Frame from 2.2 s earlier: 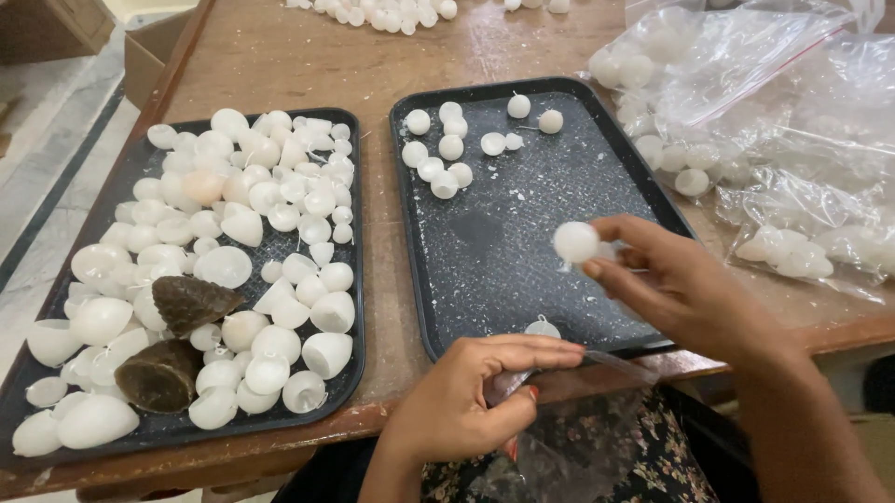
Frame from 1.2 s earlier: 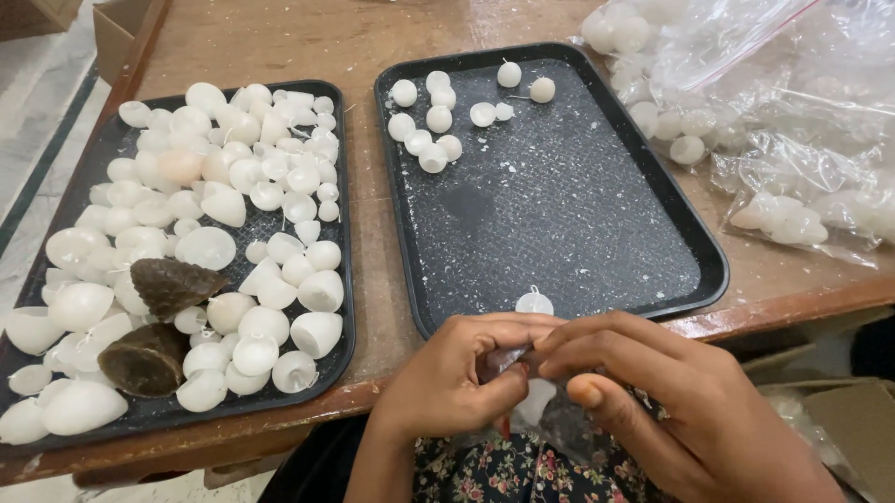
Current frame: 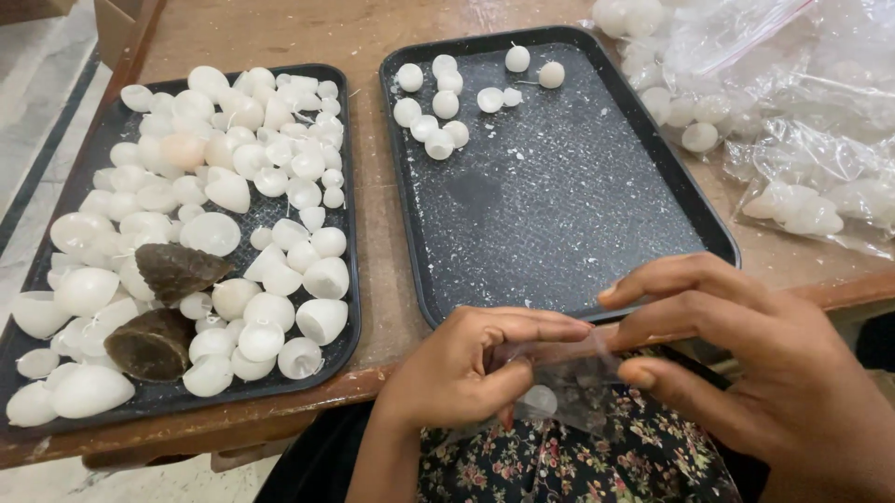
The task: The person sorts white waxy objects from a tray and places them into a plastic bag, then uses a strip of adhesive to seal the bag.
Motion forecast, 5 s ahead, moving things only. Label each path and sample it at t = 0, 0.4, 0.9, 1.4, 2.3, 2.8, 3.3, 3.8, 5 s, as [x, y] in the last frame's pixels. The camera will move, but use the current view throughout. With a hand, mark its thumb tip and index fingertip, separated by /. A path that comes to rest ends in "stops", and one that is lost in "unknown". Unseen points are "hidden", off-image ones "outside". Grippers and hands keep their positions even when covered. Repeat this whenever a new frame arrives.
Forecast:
clear plastic bag: [559, 388] [559, 384] [557, 359] [552, 376] [563, 388] [552, 369] [547, 373] [550, 378] [555, 385]
cup-shaped white wax candle: [489, 99] [489, 99] [497, 101] [562, 370] hidden hidden hidden hidden hidden
left hand: [516, 373]/[584, 335] [514, 367]/[578, 333] [506, 360]/[561, 327] [508, 359]/[574, 322] [510, 367]/[579, 333] [513, 371]/[577, 341] [509, 380]/[578, 347] [511, 381]/[578, 355] [504, 367]/[569, 333]
right hand: [624, 386]/[619, 345] [567, 132]/[570, 107] [494, 110]/[488, 93] [583, 411]/[560, 373] [649, 422]/[637, 367] [550, 409]/[524, 388] [528, 409]/[511, 408] [523, 410]/[516, 407] [621, 243]/[618, 221]

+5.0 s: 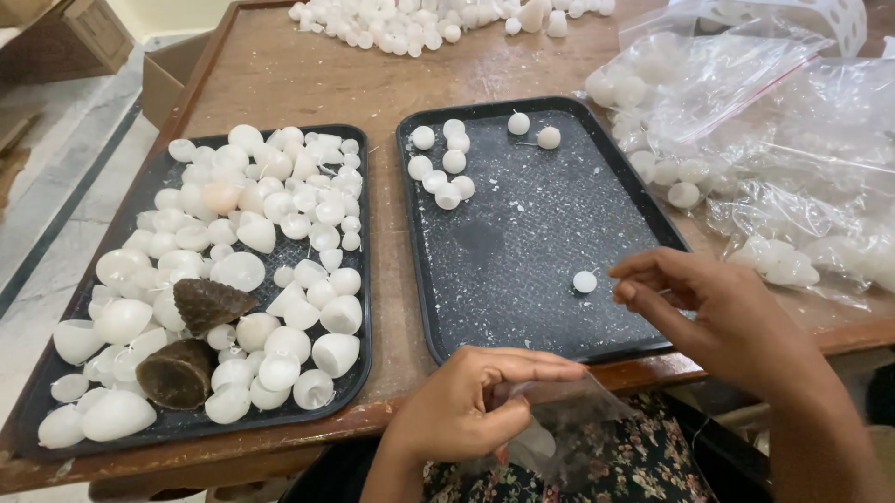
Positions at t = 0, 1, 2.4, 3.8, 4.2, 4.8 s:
clear plastic bag: [562, 426] [554, 441] [622, 454] [635, 470] [605, 462] [578, 464]
left hand: [514, 408]/[574, 377] [506, 420]/[575, 391] outside/[533, 382] outside/[599, 477] [568, 475]/[580, 453] [520, 443]/[529, 423]
right hand: [620, 294]/[617, 274] [589, 474]/[581, 420] [689, 427]/[670, 414] [674, 421]/[660, 409] [666, 420]/[656, 412] [635, 452]/[639, 454]

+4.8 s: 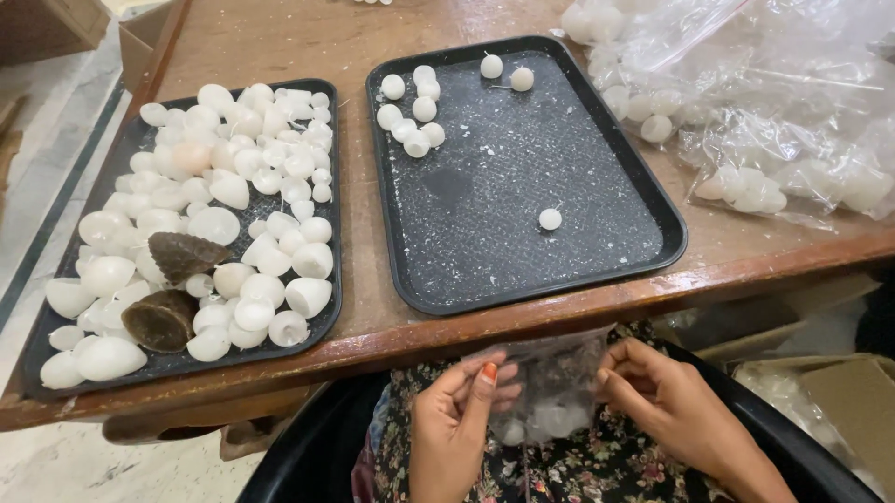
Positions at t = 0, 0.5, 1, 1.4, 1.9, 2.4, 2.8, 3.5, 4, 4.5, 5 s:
clear plastic bag: [548, 388] [540, 387] [540, 405] [568, 393] [572, 371] [573, 394] [574, 392] [577, 401] [587, 395] [580, 394] [584, 386]
thin adhesive backing strip: hidden hidden hidden hidden [568, 350] [615, 370] [615, 369] [619, 387] [614, 378] [599, 363] [677, 343]
left hand: [489, 370]/[501, 354] [502, 376]/[510, 369] [506, 382]/[508, 373] [507, 389]/[505, 376] [507, 375]/[508, 365] [526, 390]/[504, 351] [522, 396]/[502, 354] [528, 405]/[504, 350] [532, 403]/[508, 351] [527, 395]/[503, 345] [516, 383]/[496, 340]
right hand: [603, 375]/[609, 378] [550, 425]/[555, 391] [588, 422]/[592, 364] [637, 387]/[633, 345] [647, 345]/[646, 328] [545, 408]/[540, 374] [541, 404]/[536, 369] [538, 394]/[543, 373] [549, 376]/[556, 364] [608, 345]/[615, 334] [732, 313]/[730, 309]

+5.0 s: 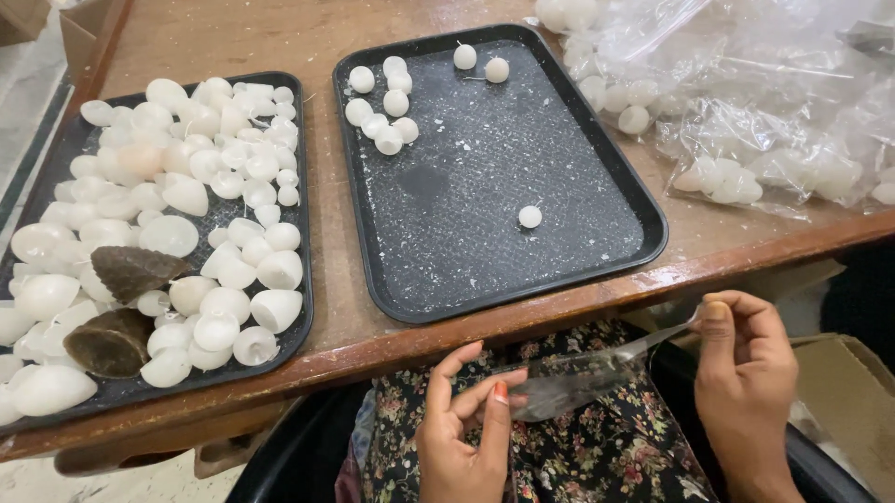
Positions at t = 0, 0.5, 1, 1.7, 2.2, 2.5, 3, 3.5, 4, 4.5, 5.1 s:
clear plastic bag: [566, 386] [573, 378] [574, 376] [565, 387] [565, 384] [571, 378] [572, 381] [574, 380] [574, 379] [602, 401] [586, 445]
thin adhesive backing strip: [657, 337] [683, 329] [685, 329] [694, 349] [681, 345] [681, 329] [682, 330] [681, 328] [677, 325] [751, 289] [661, 327]
left hand: [498, 386]/[477, 342] [494, 378]/[485, 344] [493, 378]/[497, 351] [511, 378]/[507, 358] [508, 376]/[481, 346] [503, 372]/[497, 348] [497, 369]/[512, 361] [496, 368]/[510, 356] [495, 370]/[507, 356] [528, 415]/[535, 394] [564, 395]/[553, 357]
right hand: [710, 306]/[708, 301] [753, 298]/[746, 295] [759, 299]/[755, 294] [756, 301]/[751, 295] [757, 300]/[749, 300] [754, 300]/[747, 296] [754, 301]/[749, 296] [758, 302]/[751, 296] [749, 301]/[739, 300] [775, 286]/[764, 282] [586, 362]/[593, 325]

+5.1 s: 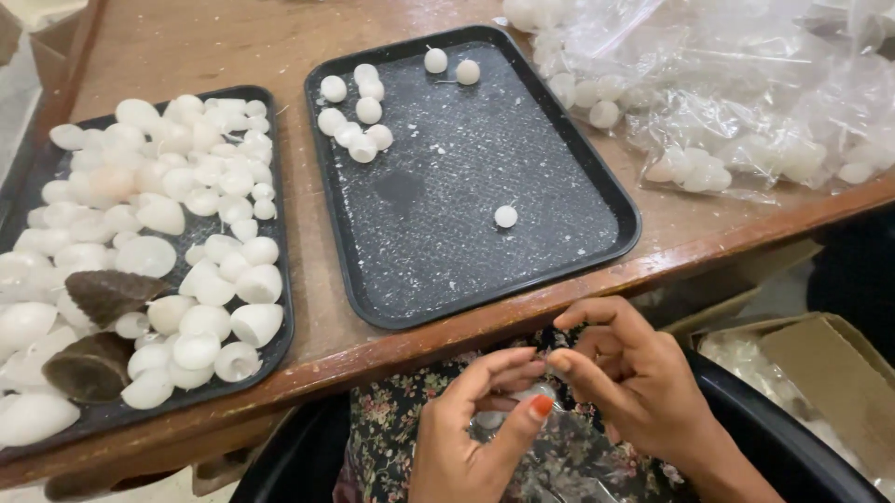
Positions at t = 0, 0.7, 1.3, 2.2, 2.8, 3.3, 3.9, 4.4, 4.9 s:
thin adhesive backing strip: [635, 319] [530, 372] [538, 350] [539, 345] [545, 362] [582, 395] [574, 376] [588, 379] [567, 388]
left hand: [539, 393]/[529, 356] [486, 362]/[487, 361] [459, 361]/[461, 360] [457, 364]/[460, 378] [478, 381]/[474, 388] [570, 396]/[540, 336] [565, 393]/[563, 384] [548, 388]/[559, 402] [547, 395]/[568, 380]
right hand: [562, 358]/[568, 321] [575, 387]/[567, 376] [622, 346]/[606, 339] [627, 326]/[616, 326] [613, 332]/[607, 332] [588, 382]/[591, 358] [590, 371]/[593, 355] [660, 333]/[644, 329] [571, 406]/[556, 359]

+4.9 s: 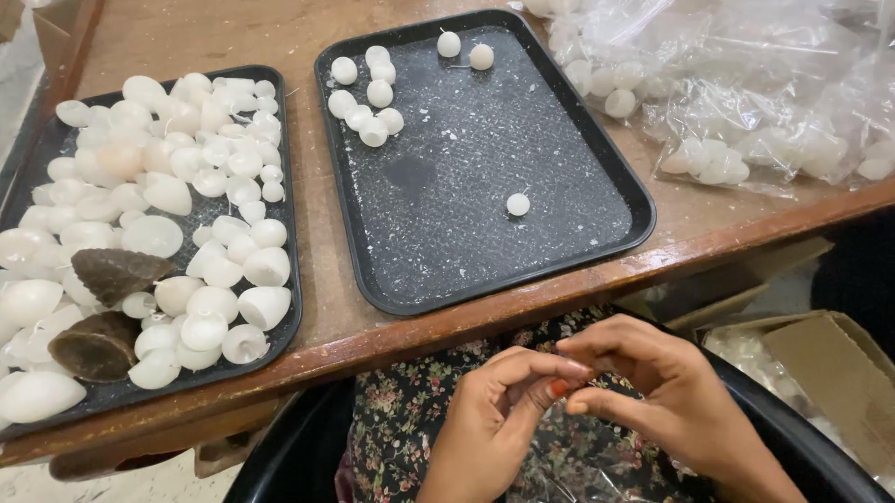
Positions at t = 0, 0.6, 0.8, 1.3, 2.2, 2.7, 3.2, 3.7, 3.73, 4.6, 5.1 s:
clear plastic bag: [573, 454] [573, 454] [573, 454] [573, 454] [541, 420] [526, 396] [533, 369] [522, 405] [520, 403] [514, 386] [515, 382]
thin adhesive backing strip: [576, 380] [571, 365] [566, 362] hidden hidden hidden hidden hidden hidden hidden hidden
left hand: [557, 387]/[578, 373] [553, 373]/[563, 352] [550, 381]/[565, 354] [514, 404]/[516, 378] [483, 447]/[519, 421] [483, 455]/[518, 396] [470, 386]/[469, 376] [462, 394]/[465, 382] [461, 388]/[464, 376] [447, 376]/[462, 364] [474, 382]/[467, 364]
right hand: [579, 399]/[565, 351] [588, 377]/[581, 374] [585, 369]/[579, 368] [679, 325]/[678, 305] [639, 373]/[629, 346] [598, 376]/[588, 359] [608, 352]/[602, 340] [607, 362]/[600, 345] [600, 358]/[593, 344] [601, 351]/[587, 351] [598, 358]/[584, 341]

